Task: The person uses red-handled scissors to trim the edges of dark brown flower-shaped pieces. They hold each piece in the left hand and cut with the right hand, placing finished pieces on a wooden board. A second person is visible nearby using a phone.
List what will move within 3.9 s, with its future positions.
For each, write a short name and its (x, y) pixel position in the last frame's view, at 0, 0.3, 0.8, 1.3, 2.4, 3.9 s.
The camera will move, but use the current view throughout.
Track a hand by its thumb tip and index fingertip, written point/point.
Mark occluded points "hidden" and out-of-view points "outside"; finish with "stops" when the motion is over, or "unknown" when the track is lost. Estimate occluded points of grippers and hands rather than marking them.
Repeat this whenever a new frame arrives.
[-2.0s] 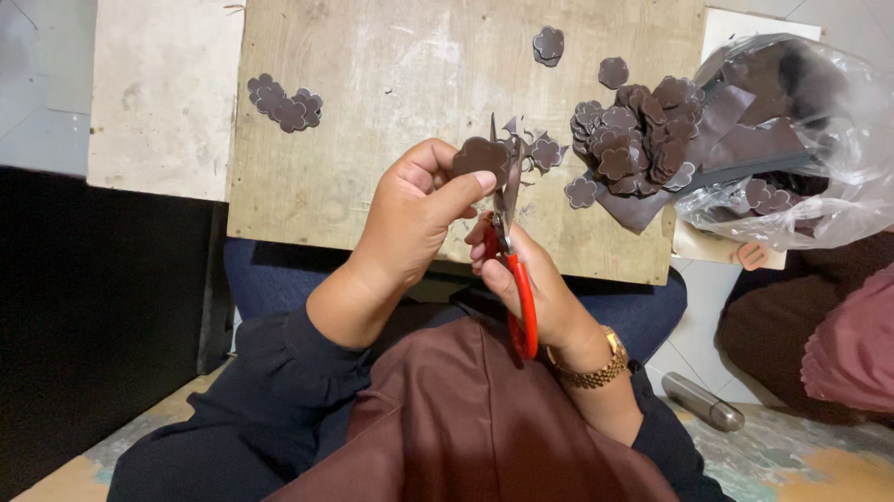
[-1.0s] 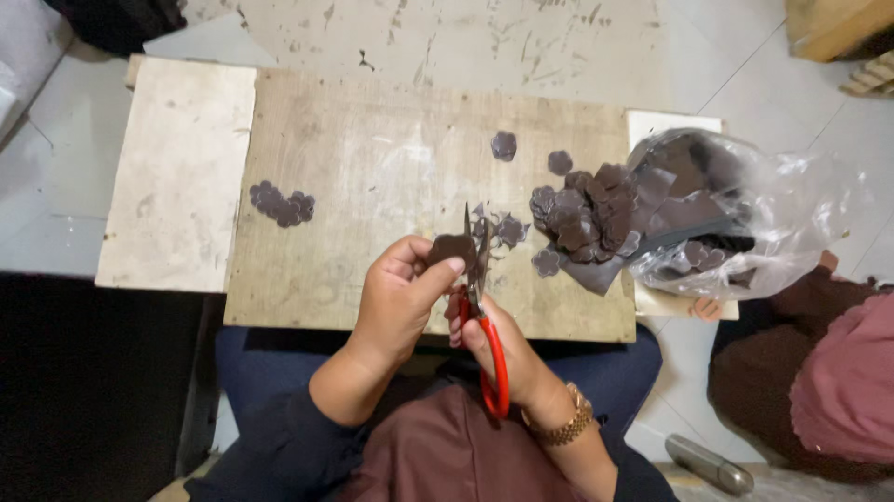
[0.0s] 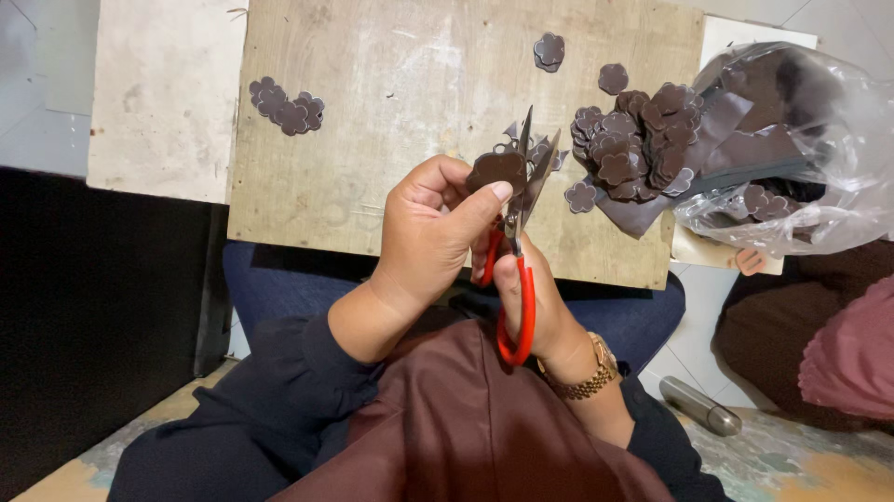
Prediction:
right hand: (508, 261)/(474, 248) (509, 260)/(477, 254) (512, 264)/(485, 258) (511, 267)/(490, 265) (510, 266)/(486, 266) (509, 267)/(480, 269)

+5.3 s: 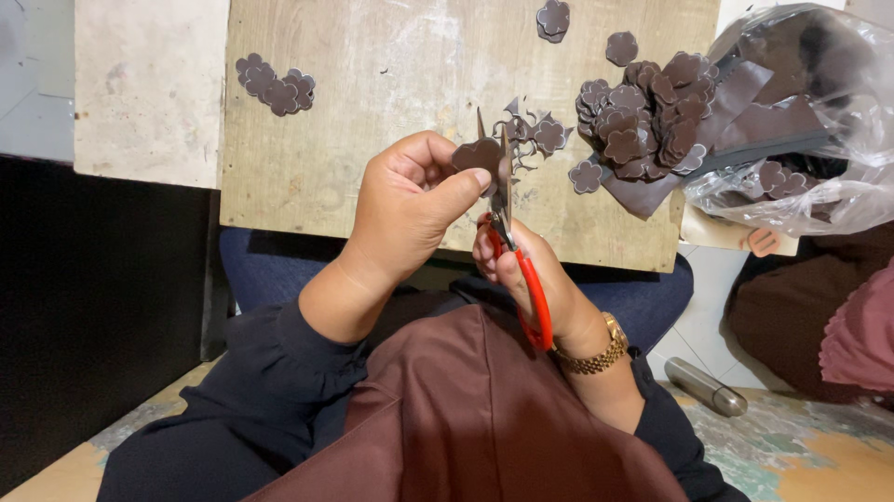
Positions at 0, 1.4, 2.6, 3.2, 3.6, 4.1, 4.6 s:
right hand: (511, 260)/(477, 246) (509, 267)/(467, 253) (506, 265)/(466, 233) (509, 269)/(469, 248) (507, 274)/(463, 221) (508, 266)/(464, 228) (507, 269)/(462, 232)

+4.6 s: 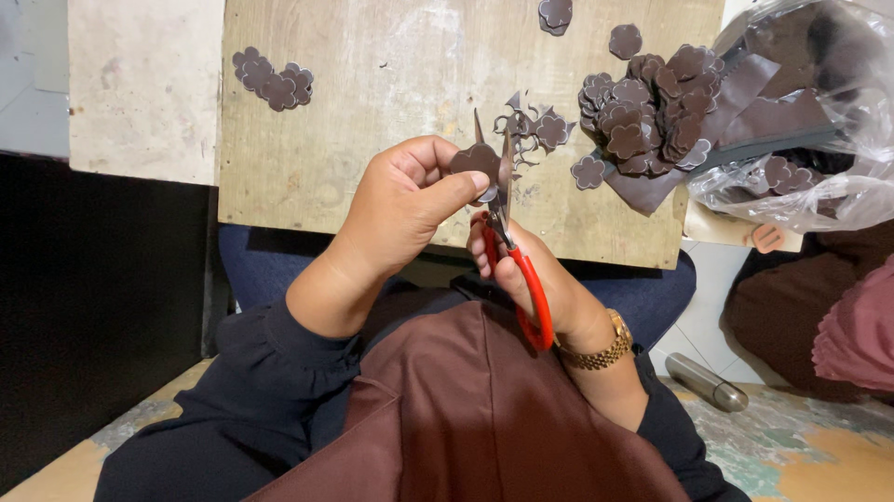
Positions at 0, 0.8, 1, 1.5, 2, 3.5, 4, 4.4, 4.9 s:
dark brown flower-shaped piece: (475, 169) (481, 172) (485, 183) (483, 183) (476, 181) (487, 184) (485, 178) (483, 175) (480, 171)
right hand: (508, 266)/(463, 228) (513, 267)/(465, 226) (512, 265)/(471, 245) (517, 268)/(473, 251) (511, 266)/(465, 231) (519, 260)/(469, 251) (509, 241)/(475, 244) (505, 233)/(481, 248) (508, 233)/(490, 252)

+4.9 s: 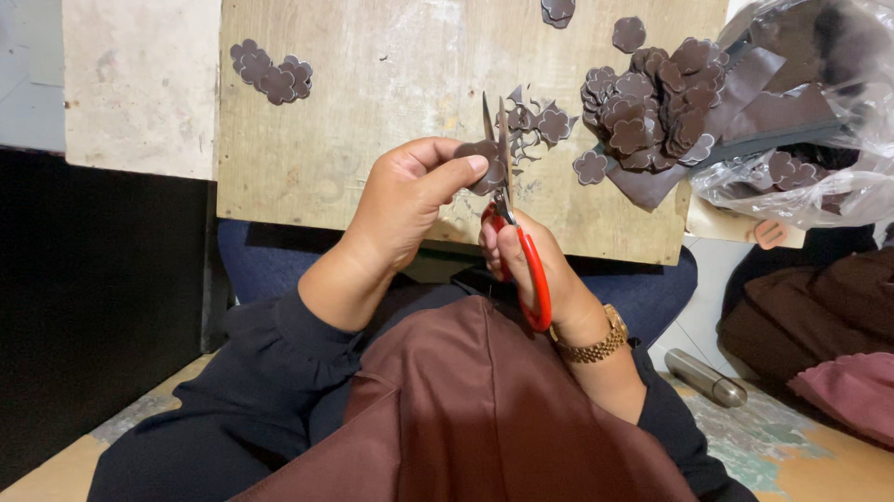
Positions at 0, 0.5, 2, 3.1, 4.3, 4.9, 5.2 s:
dark brown flower-shaped piece: (481, 166) (473, 166) (459, 168) (452, 165) (450, 164) (451, 164) (458, 158)
left hand: (476, 163)/(486, 159) (471, 157)/(478, 161) (465, 162)/(466, 166) (458, 158)/(462, 161) (459, 163)/(460, 167) (463, 163)/(463, 165) (468, 165)/(473, 167)
right hand: (509, 229)/(490, 248) (503, 231)/(490, 252) (489, 236)/(482, 254) (488, 235)/(485, 259) (487, 239)/(483, 257) (490, 235)/(482, 258) (493, 230)/(484, 254)

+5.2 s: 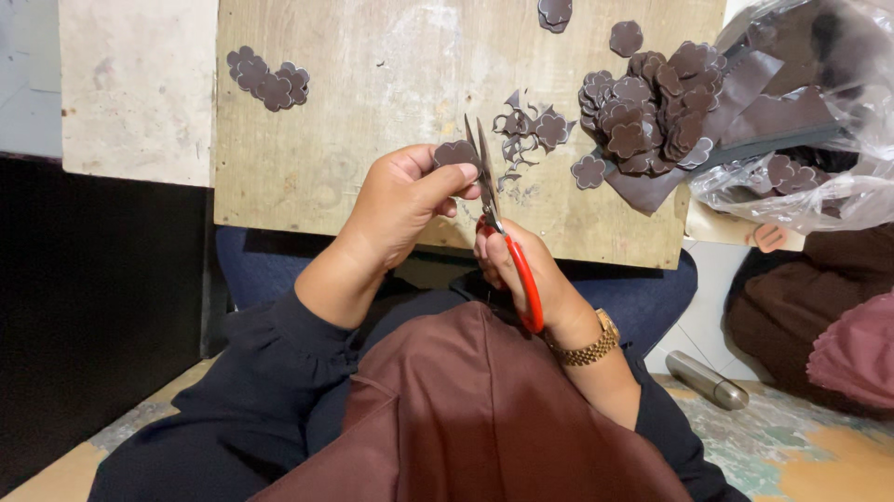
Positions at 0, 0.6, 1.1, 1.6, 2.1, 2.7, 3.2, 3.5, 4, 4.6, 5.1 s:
red-handled scissors: (493, 222) (489, 223) (494, 215) (505, 212) (508, 221) (516, 210) (523, 216) (525, 212) (520, 211) (507, 219) (501, 222)
dark brown flower-shaped piece: (457, 163) (457, 168) (465, 164) (479, 159) hidden hidden (502, 154) (507, 147) (503, 149) (485, 159) (473, 163)
right hand: (492, 235)/(483, 259) (486, 239)/(480, 258) (491, 233)/(483, 251) (505, 230)/(491, 249) (502, 231)/(489, 248) (513, 221)/(492, 236) (520, 222)/(497, 239) (525, 224)/(496, 241) (523, 227)/(494, 242) (503, 236)/(481, 243) (504, 236)/(487, 259)

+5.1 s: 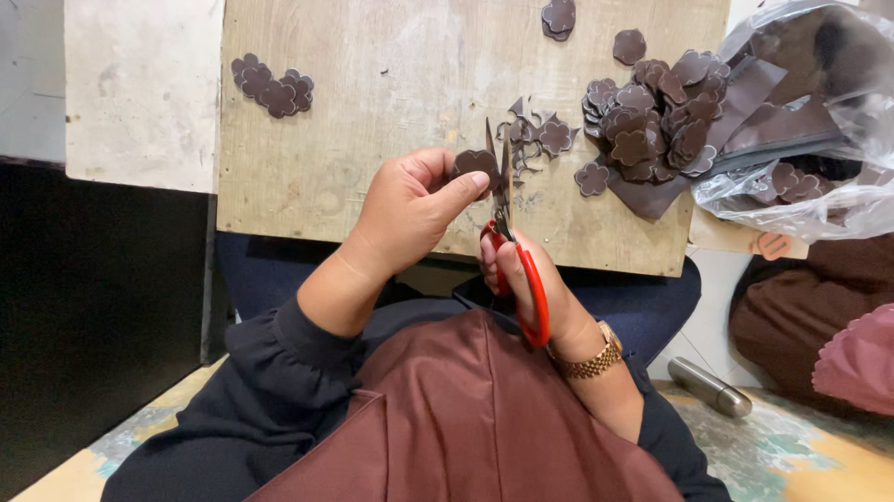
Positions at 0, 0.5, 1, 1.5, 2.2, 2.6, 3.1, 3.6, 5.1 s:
left hand: (480, 178)/(485, 182) (473, 180)/(477, 184) (471, 172)/(474, 169) (478, 178)/(470, 181) (478, 178)/(470, 182) (472, 176)/(465, 178) (472, 176)/(470, 158) (476, 179)/(466, 160) (463, 188)/(451, 145)
right hand: (507, 243)/(489, 265) (502, 245)/(490, 270) (497, 248)/(486, 266) (497, 253)/(480, 258) (496, 245)/(482, 261) (496, 246)/(484, 266) (492, 257)/(473, 260) (494, 252)/(470, 253) (487, 258)/(479, 270)

